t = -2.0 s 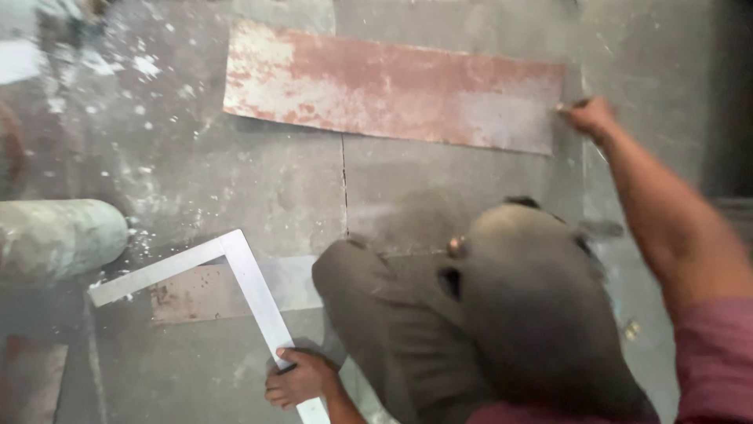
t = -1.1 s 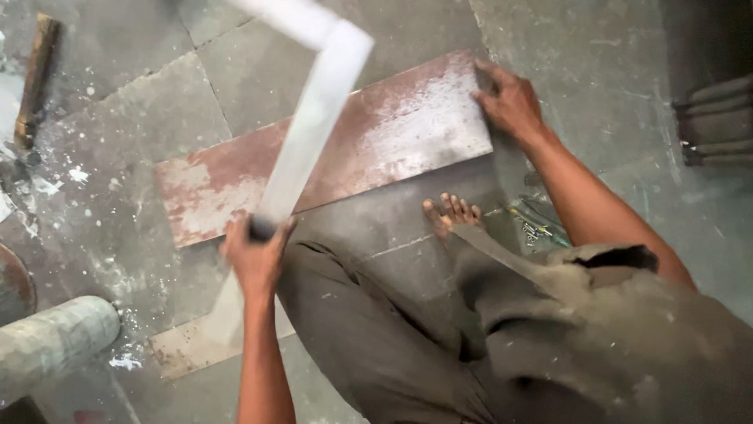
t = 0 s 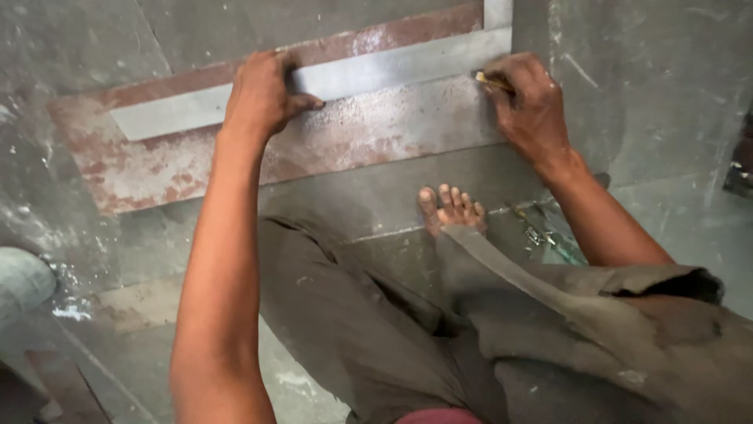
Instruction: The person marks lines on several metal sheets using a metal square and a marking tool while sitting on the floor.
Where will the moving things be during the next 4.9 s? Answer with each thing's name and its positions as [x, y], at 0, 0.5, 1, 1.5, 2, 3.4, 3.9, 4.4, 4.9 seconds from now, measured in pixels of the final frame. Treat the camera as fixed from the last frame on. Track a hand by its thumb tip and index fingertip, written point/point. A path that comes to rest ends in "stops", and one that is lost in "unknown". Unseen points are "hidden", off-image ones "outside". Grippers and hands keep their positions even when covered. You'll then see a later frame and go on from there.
steel L-shaped square: [394, 68] [403, 70] [404, 74] [406, 75] [413, 92] [387, 134] [389, 125] [396, 129] [395, 133]
small yellow marking tool: [493, 81] [468, 91] [460, 88] [471, 117] [430, 113] [541, 121] [526, 132] [452, 146] [447, 157]
left hand: [318, 105]/[294, 67] [330, 105]/[306, 75] [334, 109]/[309, 78] [332, 113]/[308, 80] [339, 122]/[315, 84] [314, 170]/[286, 140] [321, 159]/[304, 132] [331, 157]/[315, 126] [333, 160]/[316, 128]
right hand: [489, 85]/[492, 73] [468, 94]/[471, 84] [473, 98]/[471, 94] [465, 117]/[464, 107] [428, 119]/[430, 109] [533, 123]/[538, 104] [519, 133]/[522, 121] [456, 149]/[452, 140] [458, 161]/[455, 157]

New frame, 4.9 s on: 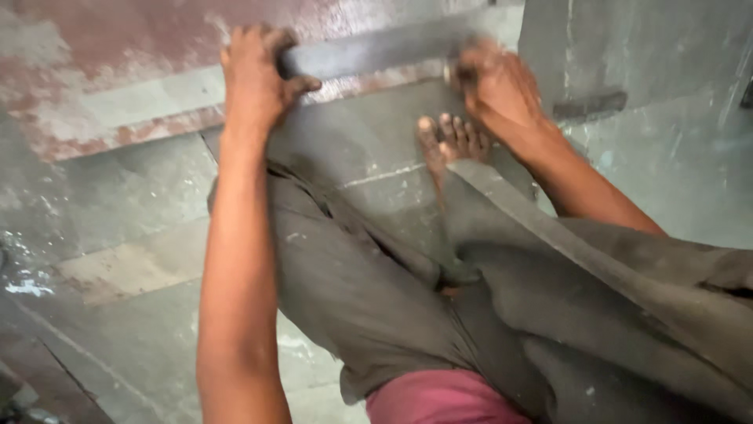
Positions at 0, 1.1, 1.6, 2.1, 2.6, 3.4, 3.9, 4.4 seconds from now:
steel L-shaped square: [388, 47] [376, 49] [327, 102] [324, 109] [321, 112] [322, 114] [306, 117] [301, 110]
small yellow marking tool: [452, 73] [466, 61] [491, 14] outside [435, 55] outside [462, 78] outside
left hand: [318, 86]/[294, 46] [279, 99]/[247, 68] [245, 120]/[219, 125] [249, 117]/[223, 120] [250, 115]/[222, 116] [248, 119]/[219, 123] [232, 122]/[205, 125] [223, 111]/[183, 117]
right hand: [464, 77]/[462, 72] [462, 77]/[458, 69] [503, 30]/[492, 2] outside [439, 79]/[439, 44] [440, 17]/outside [472, 105]/[473, 69] outside

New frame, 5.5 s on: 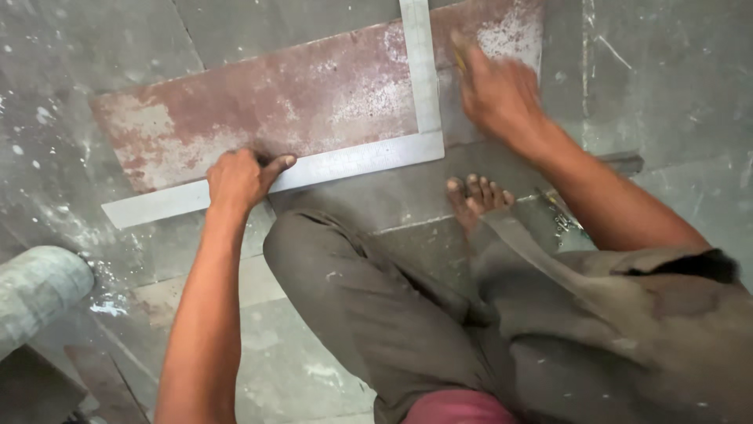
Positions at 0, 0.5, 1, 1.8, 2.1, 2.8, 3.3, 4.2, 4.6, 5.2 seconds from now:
steel L-shaped square: [351, 160] [349, 158] [345, 166] [229, 167] [306, 140] [357, 173] [362, 175] stops
large rusty red metal sheet: [324, 100] [324, 100] [324, 100] outside outside [412, 45] stops
small yellow marking tool: [460, 57] [452, 54] [476, 83] hidden hidden [523, 112] [500, 100] [493, 105] [464, 175] [481, 159]
left hand: [294, 161]/[266, 166] [292, 159]/[265, 162] [283, 167]/[259, 171] [182, 231]/[183, 246] [227, 186]/[209, 199] [293, 161]/[272, 164] [305, 163]/[275, 161] [308, 169]/[278, 166] [303, 168]/[275, 167] [299, 168]/[274, 172]
right hand: [465, 81]/[458, 37] [454, 65]/[449, 29] [489, 97]/[478, 64] outside outside/[485, 1] [526, 123]/[521, 101] [513, 107]/[502, 95] [496, 128]/[497, 111] [479, 194]/[463, 167] [487, 165]/[483, 155]

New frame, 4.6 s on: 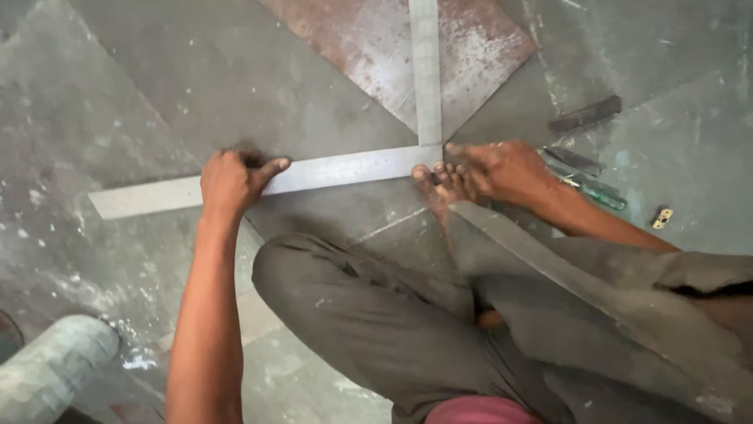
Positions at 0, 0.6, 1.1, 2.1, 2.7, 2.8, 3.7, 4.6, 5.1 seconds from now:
steel L-shaped square: [351, 167] [349, 165] [379, 154] [291, 146] [373, 82] [377, 80] [381, 80] [339, 108] [342, 120]
large rusty red metal sheet: [388, 29] [388, 29] [388, 29] [358, 86] [336, 87] stops
small yellow marking tool: [453, 152] [468, 133] [468, 135] [475, 111] [486, 38] [484, 39] [427, 82] [468, 81] [464, 90]
left hand: [287, 163]/[259, 165] [283, 163]/[259, 170] [310, 162]/[288, 167] [265, 222]/[228, 220] [328, 132]/[293, 108] [331, 131]/[297, 108] [336, 124]/[306, 105] [294, 153]/[261, 126] [292, 166]/[263, 142]
right hand: [470, 170]/[450, 144] [475, 139]/[470, 128] [481, 139]/[473, 121] [457, 121]/[483, 106] [483, 48]/[479, 39] [481, 47]/[477, 37] [428, 85]/[425, 76] [467, 83]/[462, 75] [461, 93]/[458, 85]

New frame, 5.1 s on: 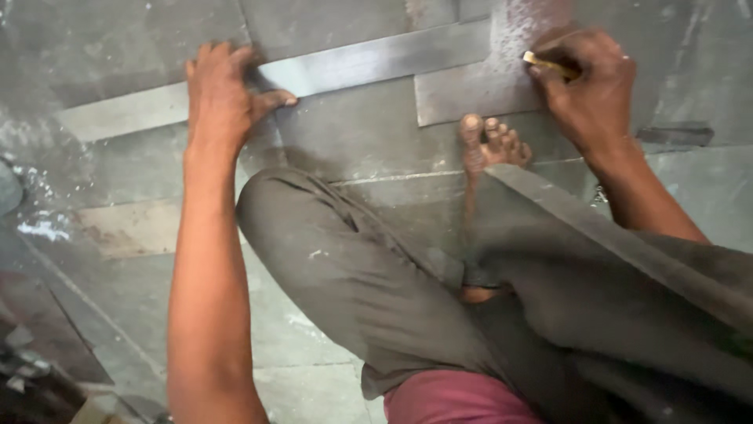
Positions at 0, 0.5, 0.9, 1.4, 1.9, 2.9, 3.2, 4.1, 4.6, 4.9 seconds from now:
steel L-shaped square: [371, 60] [375, 59] [376, 55] [363, 59] [378, 108] [371, 106] [375, 116] [338, 179] [353, 171] [356, 169]
large rusty red metal sheet: [482, 18] [482, 18] [482, 18] [482, 18] [482, 18] [482, 18] [482, 18] [468, 115] [437, 166] [437, 166]
small yellow marking tool: [546, 65] [521, 71] [515, 57] [504, 108] [578, 34] outside [501, 106] [482, 112] [516, 74] [483, 75]
left hand: [291, 103]/[257, 60] [295, 101]/[267, 55] [297, 100]/[270, 55] [295, 102]/[265, 65] [302, 117]/[274, 120] [301, 115]/[272, 120] [301, 123]/[272, 125] [275, 209]/[262, 212] [287, 203]/[267, 209] [292, 199]/[271, 202]
right hand: [539, 67]/[543, 55] [517, 70]/[517, 63] [512, 63]/[512, 50] [517, 107]/[514, 100] [583, 47]/[583, 17] [513, 18]/outside [518, 139]/[507, 105] [497, 116]/[500, 106] [524, 83]/[530, 75] [498, 89]/[496, 80]

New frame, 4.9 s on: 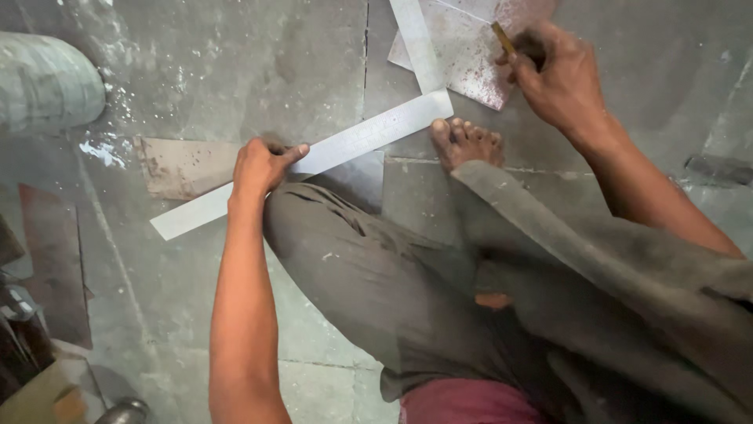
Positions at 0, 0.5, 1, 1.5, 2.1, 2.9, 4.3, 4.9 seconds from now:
steel L-shaped square: [371, 133] [368, 137] [371, 140] [369, 141] [367, 139] [366, 136] [374, 152] [371, 164]
small yellow marking tool: [504, 41] [508, 7] [446, 16] [439, 21] [438, 23] [516, 56] [479, 140] [493, 140]
left hand: [306, 150]/[284, 154] [306, 151]/[286, 158] [309, 152]/[283, 156] [308, 153]/[286, 160] [305, 153]/[281, 160] [298, 148]/[279, 159] [314, 153]/[292, 156] [312, 166]/[292, 170]
right hand: [516, 54]/[514, 48] [516, 23]/[515, 13] [455, 33]/outside [447, 31]/[429, 5] [446, 36]/[434, 16] [520, 73]/[515, 71] [481, 148]/[474, 119] [500, 164]/[490, 132]

